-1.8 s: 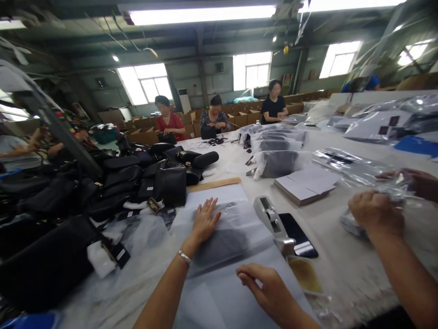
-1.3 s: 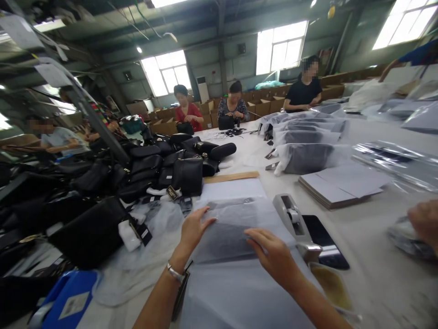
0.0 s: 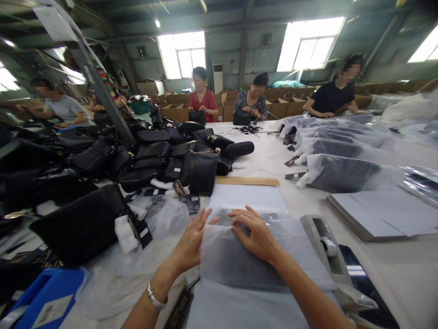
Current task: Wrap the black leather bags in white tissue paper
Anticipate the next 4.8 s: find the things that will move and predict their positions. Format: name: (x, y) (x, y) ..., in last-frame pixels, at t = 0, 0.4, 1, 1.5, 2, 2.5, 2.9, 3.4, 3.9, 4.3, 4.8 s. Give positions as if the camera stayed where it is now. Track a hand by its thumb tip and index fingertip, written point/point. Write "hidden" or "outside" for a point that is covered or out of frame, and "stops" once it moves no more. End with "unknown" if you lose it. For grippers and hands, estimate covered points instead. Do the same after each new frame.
black leather bag: (245, 252) (243, 254) (245, 252) (244, 251) (249, 251) (248, 250) (250, 251) (249, 251) (249, 248) (249, 248) (252, 246)
white tissue paper sheet: (255, 252) (257, 254) (257, 252) (257, 250) (259, 250) (256, 246) stops
piece of clear tape: hidden hidden hidden hidden hidden hidden hidden hidden (375, 295) (367, 312) (391, 314)
left hand: (208, 242)/(217, 218) (215, 229)/(223, 222) (217, 236)/(224, 234) (210, 226)/(216, 216) (212, 226)/(208, 210) (225, 233)/(230, 222) stops
right hand: (236, 228)/(234, 228) (231, 230)/(228, 225) (226, 223)/(224, 224) (226, 222)/(221, 206) (227, 219)/(224, 203) (231, 215)/(224, 206) (347, 259)/(344, 247) (361, 284)/(349, 284) (389, 312)/(374, 304) outside/(368, 324) outside/(398, 323)

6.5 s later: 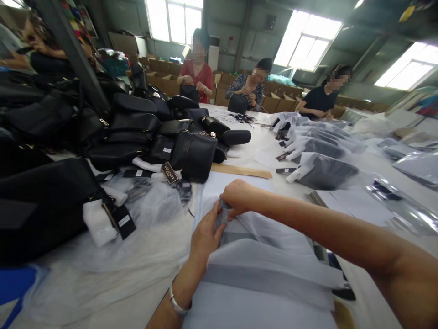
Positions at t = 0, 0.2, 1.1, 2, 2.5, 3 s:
black leather bag: (250, 236) (250, 233) (241, 232) stops
white tissue paper sheet: (259, 238) (259, 235) (244, 229) stops
left hand: (222, 224)/(219, 201) (222, 223)/(218, 201) (251, 306)/(251, 292) outside outside outside
right hand: (228, 219)/(228, 203) (229, 215)/(232, 198) outside outside unknown

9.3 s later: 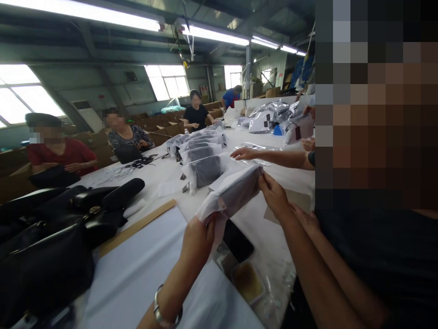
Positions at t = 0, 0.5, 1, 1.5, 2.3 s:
black leather bag: (234, 192) (248, 195) (232, 224) stops
white tissue paper sheet: (230, 192) (247, 195) (230, 222) stops
left hand: (213, 214)/(216, 217) (238, 210)/(237, 202) (177, 313)/(179, 289) outside outside
right hand: (259, 177)/(258, 168) (265, 177)/(272, 175) (245, 264)/(236, 246) (245, 259)/(238, 249) (235, 233)/(229, 228)

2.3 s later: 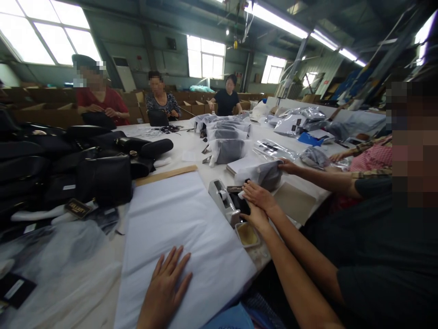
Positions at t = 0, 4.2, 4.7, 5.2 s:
black leather bag: hidden hidden outside (168, 253)
right hand: (245, 200)/(241, 196) (206, 290)/(201, 281) (163, 281)/(153, 265) (192, 234)/(193, 221)

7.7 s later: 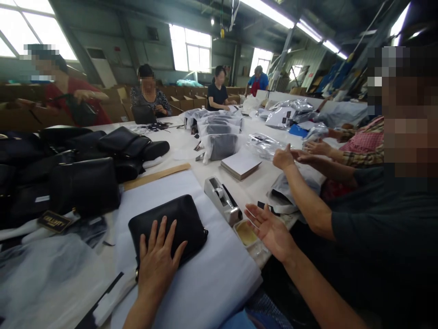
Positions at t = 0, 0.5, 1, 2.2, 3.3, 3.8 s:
white tissue paper sheet: (198, 260) (198, 260) (160, 198) (159, 198) (174, 233) (172, 242)
left hand: (182, 241)/(175, 220) (177, 241)/(174, 221) (183, 241)/(175, 222) (141, 204)/(143, 200) (162, 268)/(173, 257) (166, 269)/(171, 253)
right hand: (266, 206)/(252, 208) (174, 187)/(171, 188) (170, 184)/(169, 185) (206, 224)/(210, 207) (204, 264)/(190, 256) (180, 276)/(168, 247)

